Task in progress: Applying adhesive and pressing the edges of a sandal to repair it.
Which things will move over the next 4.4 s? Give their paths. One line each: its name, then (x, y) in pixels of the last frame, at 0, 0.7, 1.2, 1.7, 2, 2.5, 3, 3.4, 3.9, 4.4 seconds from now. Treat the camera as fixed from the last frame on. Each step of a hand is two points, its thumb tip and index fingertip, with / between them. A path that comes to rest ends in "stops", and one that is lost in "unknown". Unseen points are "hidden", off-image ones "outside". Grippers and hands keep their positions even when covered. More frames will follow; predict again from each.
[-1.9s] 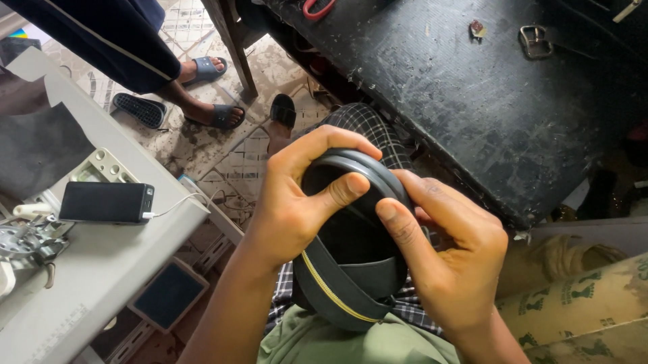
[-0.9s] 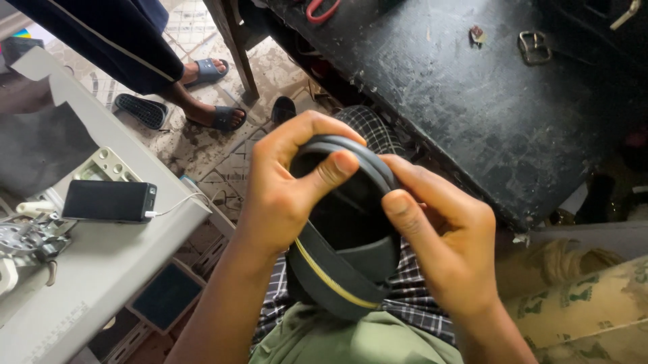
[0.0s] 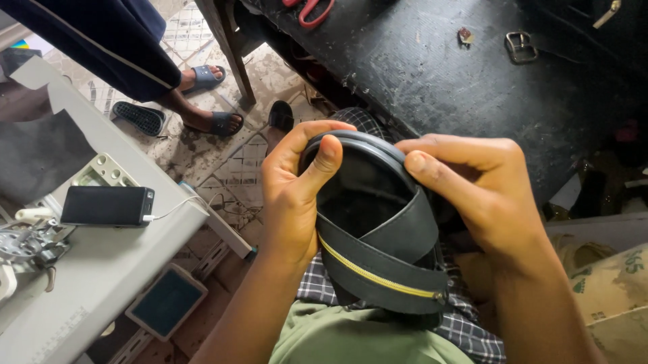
black cross-strap sandal with gold zipper: (373, 229) (374, 231) (375, 240) (374, 244) (373, 253) (370, 255) (370, 253) (375, 259) stops
left hand: (337, 141)/(350, 133) (337, 155)/(345, 148) (375, 184)/(364, 157) (378, 200)/(373, 163) (385, 210)/(384, 164) (382, 202)/(373, 170) (382, 204)/(372, 168) (381, 212)/(380, 177) (382, 207)/(376, 179) (384, 206)/(378, 178)
right hand: (413, 161)/(398, 154) (408, 164)/(392, 165) (401, 209)/(395, 177) (401, 218)/(393, 184) (394, 222)/(395, 185) (391, 219)/(399, 186) (393, 222)/(397, 189) (396, 221)/(394, 182) (394, 217)/(402, 186) (398, 216)/(403, 183)

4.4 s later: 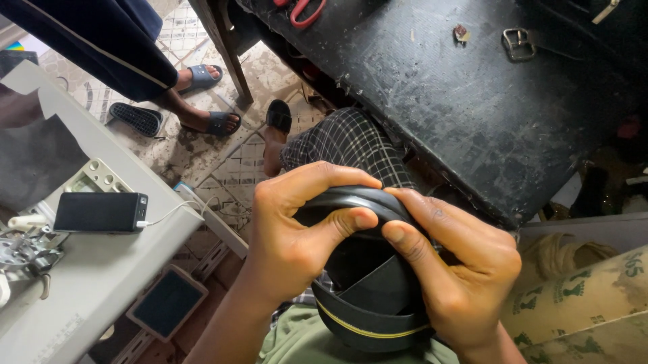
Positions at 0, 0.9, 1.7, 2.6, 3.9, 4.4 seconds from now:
black cross-strap sandal with gold zipper: (368, 271) (370, 274) (367, 281) stops
left hand: (375, 213)/(369, 184) (368, 226)/(365, 188) (370, 236)/(368, 195) (370, 238)/(372, 197) (370, 242)/(369, 201) (366, 237)/(367, 199)
right hand: (390, 222)/(395, 189) (470, 222)/(457, 239) (386, 249)/(408, 226) (378, 247)/(409, 223) (406, 246)/(385, 211) (452, 211)/(452, 211)

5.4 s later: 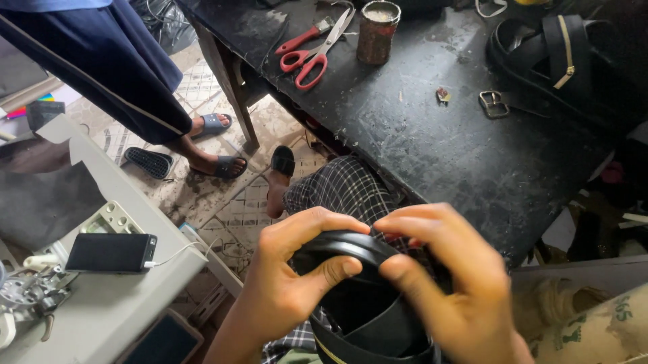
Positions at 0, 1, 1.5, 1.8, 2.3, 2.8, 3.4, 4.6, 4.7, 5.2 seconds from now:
black cross-strap sandal with gold zipper: (367, 303) (379, 311) (374, 316) (374, 316) (373, 301) (367, 294) (367, 296) (383, 316) (384, 317) (380, 310)
left hand: (362, 265)/(360, 231) (367, 288)/(371, 246) (370, 282)/(367, 255) (376, 277)/(365, 252) (367, 267)/(370, 235) (343, 250)/(363, 237) (341, 256)/(367, 242) (402, 292)/(396, 256) (401, 289)/(392, 257) (393, 265)/(383, 244)
right hand: (388, 260)/(390, 227) (392, 293)/(400, 251) (380, 296)/(390, 257) (380, 295)/(391, 254) (384, 281)/(387, 247) (378, 271)/(382, 247) (385, 271)/(389, 235) (398, 299)/(410, 247) (394, 297)/(410, 247) (396, 283)/(404, 240)

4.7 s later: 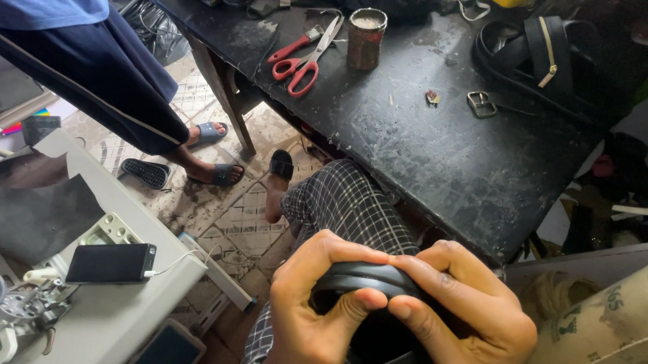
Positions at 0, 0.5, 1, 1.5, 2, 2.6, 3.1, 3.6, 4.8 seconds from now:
black cross-strap sandal with gold zipper: (377, 322) (373, 314) (381, 286) (377, 260) (404, 260) (422, 260) (418, 254) (416, 261) (413, 262)
left hand: (390, 293)/(384, 261) (383, 269)/(375, 249) (346, 208)/(363, 205) (334, 177)/(347, 193) (363, 201)/(380, 173) (381, 223)/(401, 188) (384, 220)/(391, 184) (375, 180)/(387, 170) (372, 198)/(386, 176)
right hand: (387, 301)/(401, 251) (389, 287)/(396, 244) (425, 253)/(408, 228) (422, 215)/(393, 219) (469, 212)/(437, 229) (472, 211)/(446, 200) (448, 204)/(433, 191) (452, 200)/(427, 194) (449, 199)/(425, 196)

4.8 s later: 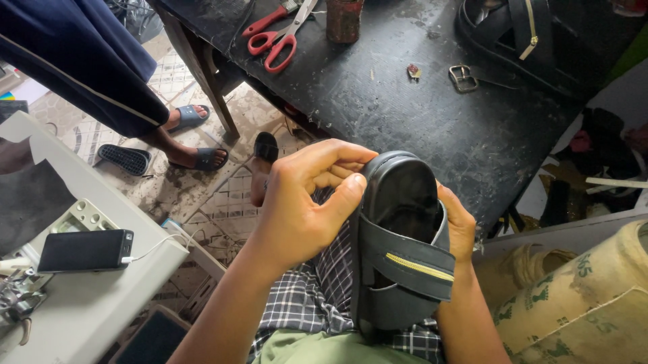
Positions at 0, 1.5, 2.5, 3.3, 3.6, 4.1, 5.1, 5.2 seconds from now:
black cross-strap sandal with gold zipper: (402, 245) (399, 241) (414, 237) (414, 239) (401, 236) (388, 247) (352, 241) (348, 247)
left hand: (358, 180)/(372, 157) (359, 225)/(365, 174) (409, 236)/(391, 187) (404, 234)/(387, 189) (369, 237)/(360, 186) (341, 237)/(346, 194) (319, 198)/(346, 186) (320, 202)/(347, 194)
right hand: (438, 181)/(414, 177) (433, 178)/(410, 169) (407, 175)/(397, 142) (405, 178)/(402, 150) (431, 167)/(414, 135) (432, 201)/(417, 182) (393, 226)/(395, 177) (386, 236)/(395, 183)

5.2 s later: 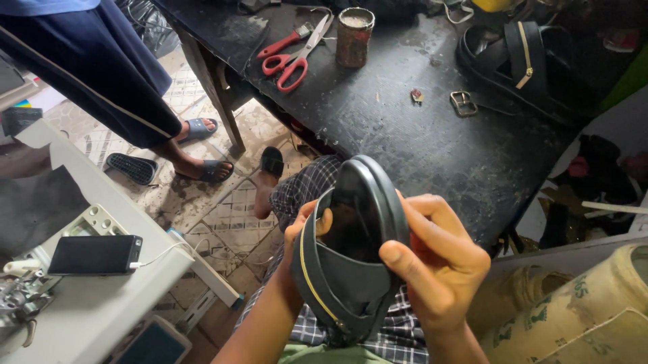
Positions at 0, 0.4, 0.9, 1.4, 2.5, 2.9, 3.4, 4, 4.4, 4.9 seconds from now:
black cross-strap sandal with gold zipper: (350, 253) (350, 247) (372, 240) (366, 254) (418, 214) (419, 218) (418, 222) (402, 237) (372, 273) (377, 274)
left hand: (324, 210)/(350, 203) (318, 210)/(339, 212) (307, 209)/(328, 191) (296, 196)/(316, 179) (383, 178)/(379, 175) (389, 187)/(384, 177) (386, 192)/(384, 180) (386, 209)/(376, 185) (373, 219)/(358, 198) (400, 221)/(391, 193)
right hand: (387, 243)/(396, 193) (393, 230)/(390, 185) (407, 193)/(394, 169) (375, 201)/(357, 186) (403, 169)/(394, 146) (402, 174)/(394, 150) (401, 177)/(394, 154) (417, 201)/(406, 171) (391, 224)/(378, 202) (402, 219)/(395, 200)

